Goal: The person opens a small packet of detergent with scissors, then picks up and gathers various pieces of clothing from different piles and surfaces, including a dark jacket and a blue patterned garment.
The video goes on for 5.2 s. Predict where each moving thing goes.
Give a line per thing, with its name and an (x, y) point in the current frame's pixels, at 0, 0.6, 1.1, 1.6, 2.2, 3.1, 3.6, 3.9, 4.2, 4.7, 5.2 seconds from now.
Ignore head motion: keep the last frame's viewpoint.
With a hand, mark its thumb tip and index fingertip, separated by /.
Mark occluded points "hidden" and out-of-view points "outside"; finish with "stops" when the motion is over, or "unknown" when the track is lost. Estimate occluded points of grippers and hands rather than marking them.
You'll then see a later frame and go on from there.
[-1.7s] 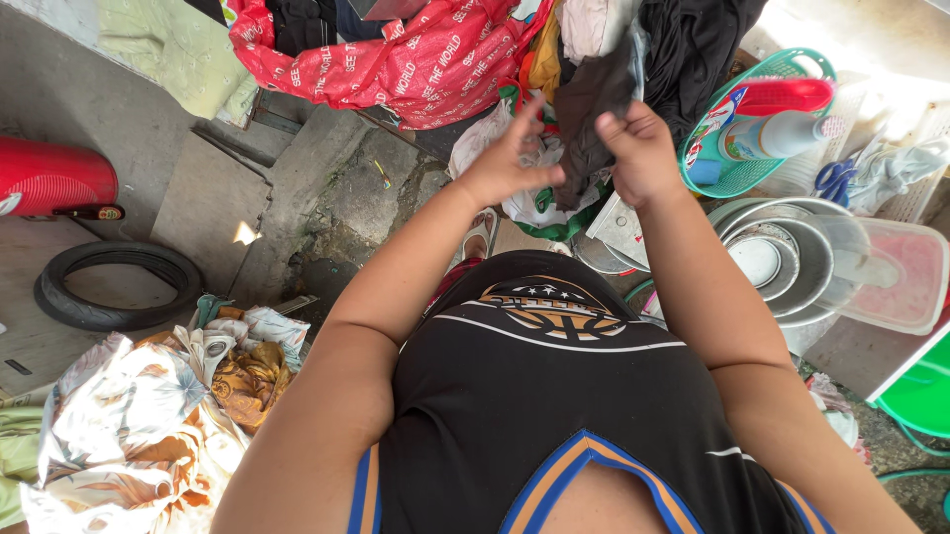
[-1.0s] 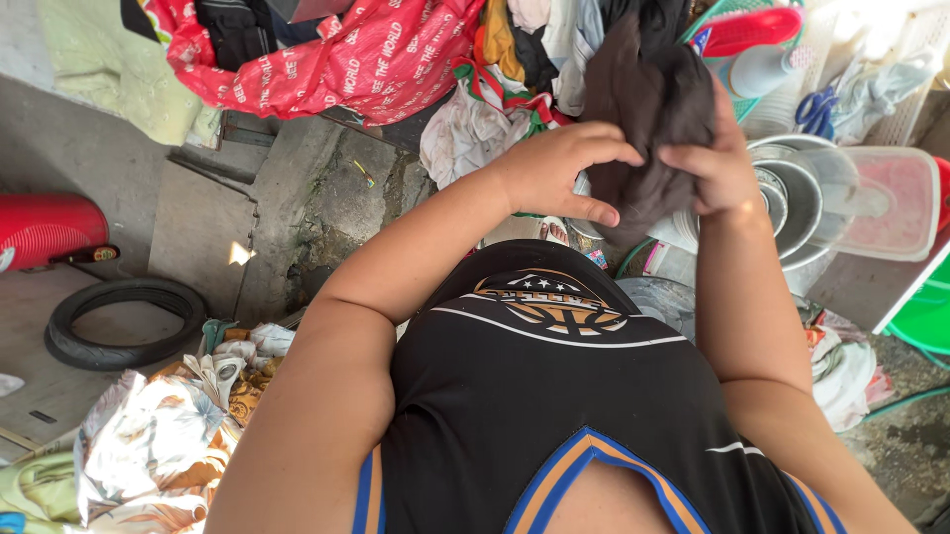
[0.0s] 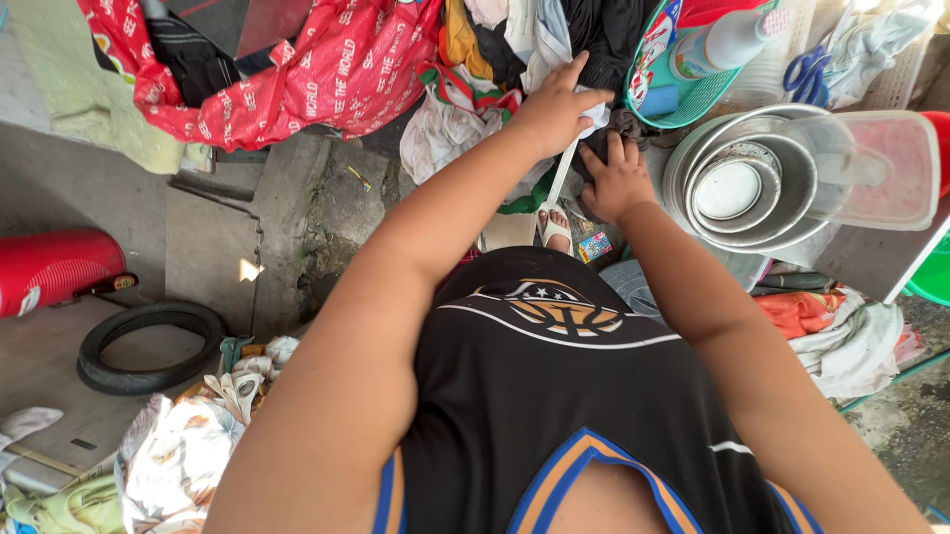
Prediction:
dark brown cloth: (609, 144) (564, 257) stops
black shorts with white lining: (601, 42) (629, 19) (486, 89) (441, 142) (482, 139) (442, 131) (451, 169) (474, 165) (471, 162) (455, 168) (348, 251)
left hand: (588, 124)/(609, 89) outside outside outside (456, 112)/(422, 52) (364, 34)/(335, 5) (435, 123)/(425, 91) (414, 128)/(402, 103) (411, 123)/(393, 112) (491, 160)/(484, 115) outside
right hand: (592, 188)/(587, 146) (599, 187)/(600, 159) (578, 131)/(599, 107) (518, 121)/(504, 100) (517, 46)/outside (575, 74)/(569, 31) (582, 94)/(600, 99) (569, 147)/(571, 141) (571, 171)/(598, 139) (547, 133)/(569, 101) outside

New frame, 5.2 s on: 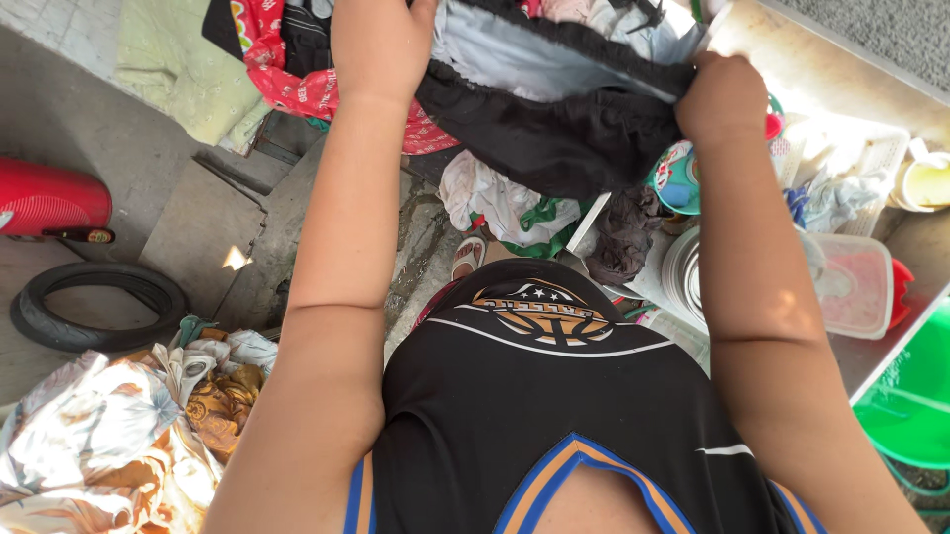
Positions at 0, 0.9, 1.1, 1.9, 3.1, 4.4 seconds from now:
black shorts with white lining: (552, 101) (600, 99) (616, 88) (606, 88) (607, 130) (479, 153)
light blue patterned garment: (653, 33) (653, 33) (653, 33) (653, 33) (653, 33) (674, 46)
left hand: outside (452, 132)/(468, 72) (447, 131)/(463, 66) unknown
right hand: (692, 93)/(688, 57) (760, 25)/(756, 12) unknown

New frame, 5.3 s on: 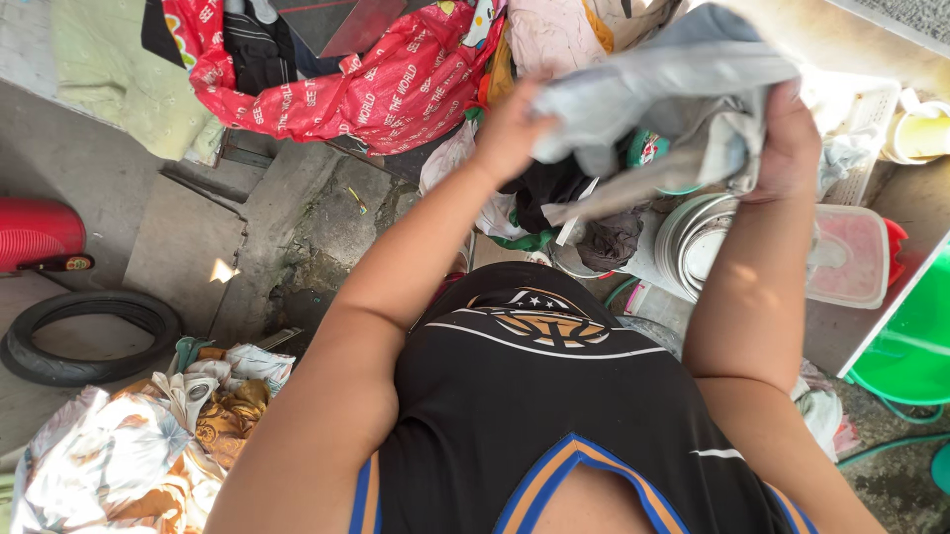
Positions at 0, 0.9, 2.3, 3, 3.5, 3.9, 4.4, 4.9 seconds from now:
black shorts with white lining: (546, 190) (546, 190) hidden (508, 226) (537, 214) (567, 224) (514, 285) (543, 384)
light blue patterned garment: (668, 104) (601, 101) (572, 127) (463, 148) (511, 126) (544, 128) (561, 207) (641, 428)
white garment with green and red trim: (497, 208) (497, 208) (497, 208) hidden hidden hidden hidden (569, 346)
right hand: (765, 93)/(753, 62) (793, 64)/(805, 43) (585, 142)/(670, 107) (487, 195)/(532, 134) (551, 156)/(530, 146) (586, 164)/(572, 130) (577, 263)/(568, 214) (631, 438)/(655, 392)

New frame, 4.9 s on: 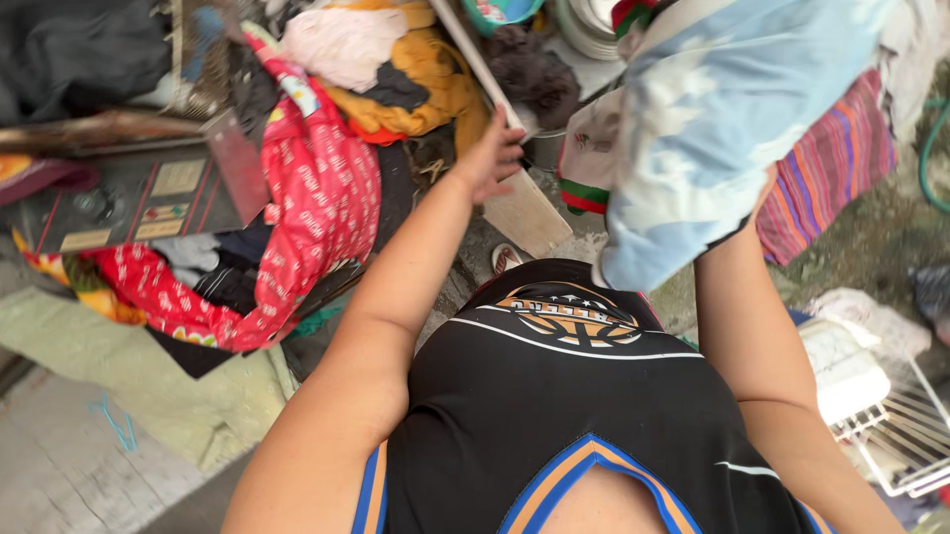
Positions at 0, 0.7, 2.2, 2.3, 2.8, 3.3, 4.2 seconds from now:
black shorts with white lining: (633, 213) (780, 251) (587, 161) (584, 152) (589, 132) (603, 133) (601, 154)
light blue patterned garment: (727, 126) (836, 130) (564, 6) outside outside outside (586, 12)
pale pink garment: (344, 44) (344, 44) (343, 45) (348, 44) (448, 5) (443, 29) (454, 33)
small dark gray cloth: (396, 86) (396, 86) (396, 86) (396, 86) (394, 35) (357, 65) (390, 40)
left hand: (499, 107)/(523, 131) (758, 147)/(783, 163) (368, 62)/(356, 80) (380, 64)/(367, 72) (426, 71)/(431, 50) (407, 98)/(379, 75) (433, 89)/(439, 69)
right hand: (734, 144)/(706, 102) (890, 183)/(817, 151) (589, 67)/(571, 63) (583, 56)/(564, 52) (591, 35)/(569, 34) (613, 41)/(589, 31) (613, 71)/(592, 61)

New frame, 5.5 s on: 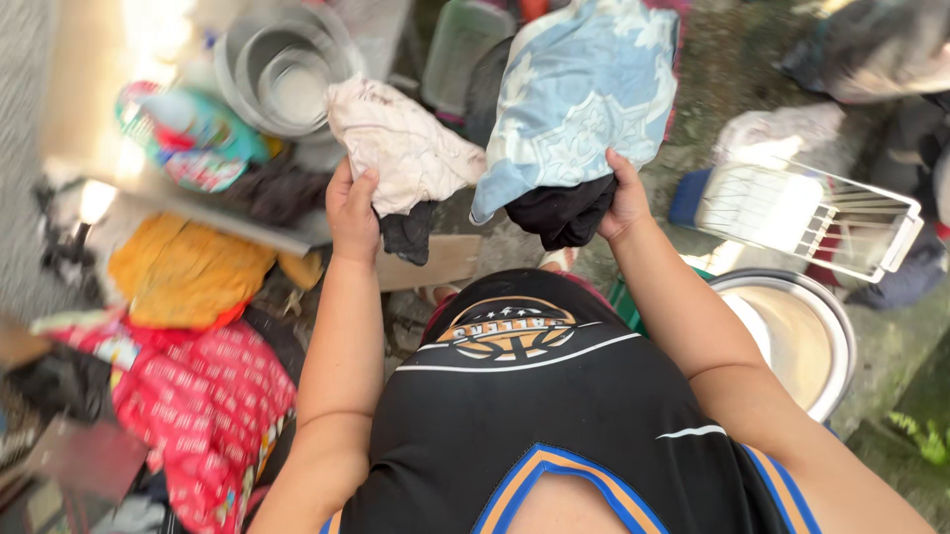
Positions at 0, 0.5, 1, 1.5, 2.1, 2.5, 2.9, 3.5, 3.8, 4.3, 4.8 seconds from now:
black shorts with white lining: (561, 211) (667, 254) (684, 163) (694, 66) outside outside outside outside outside outside outside
light blue patterned garment: (582, 96) (799, 153) (824, 18) outside outside outside outside outside outside hidden hidden
pale pink garment: (401, 141) (435, 218) outside outside outside outside outside outside outside outside outside
small dark gray cloth: (407, 233) (435, 303) (409, 116) (487, 4) outside outside outside hidden hidden hidden outside
left hand: (367, 178)/(370, 151) (380, 242)/(386, 228) (390, 21)/(397, 11) outside outside outside outside outside outside outside outside
right hand: (606, 153)/(580, 143) (700, 177)/(652, 167) (736, 131)/(686, 114) (746, 58)/(708, 50) outside outside outside outside outside outside outside

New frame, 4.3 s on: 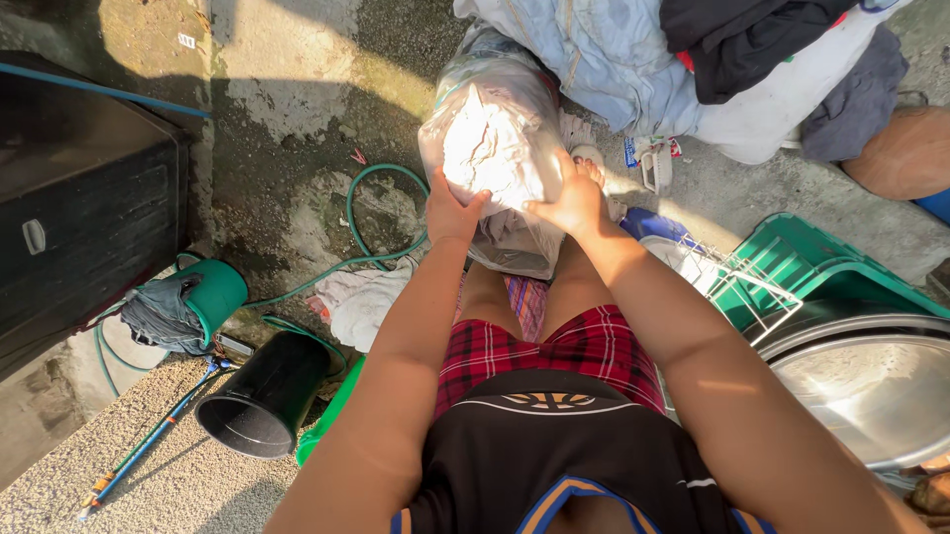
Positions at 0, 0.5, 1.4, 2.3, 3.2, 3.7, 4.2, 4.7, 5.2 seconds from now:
pale pink garment: (494, 148) (497, 155) (516, 177) (516, 177) (516, 177) (516, 177) (516, 177) hidden hidden
small dark gray cloth: hidden (434, 178) (406, 187) (523, 218) (536, 225) (536, 225) hidden hidden hidden
clear plastic bag of clothes: (494, 163) (471, 154) (483, 167) (477, 170) (496, 168) (496, 168) (496, 168) hidden hidden
left hand: (487, 194)/(442, 162) (512, 197)/(489, 177) (425, 189)/(411, 192) (517, 238)/(527, 222) (494, 228)/(511, 214) (507, 251)/(523, 233) (925, 260)/(929, 254) (832, 464)/(820, 455) (737, 500)/(727, 490)
right hand: (533, 203)/(560, 143) (546, 181)/(534, 177) (570, 186)/(562, 168) (570, 193)/(562, 173) (595, 209)/(610, 164) (594, 300)/(622, 270) (757, 362)/(792, 368) (669, 407)/(666, 418) (594, 447)/(590, 450)

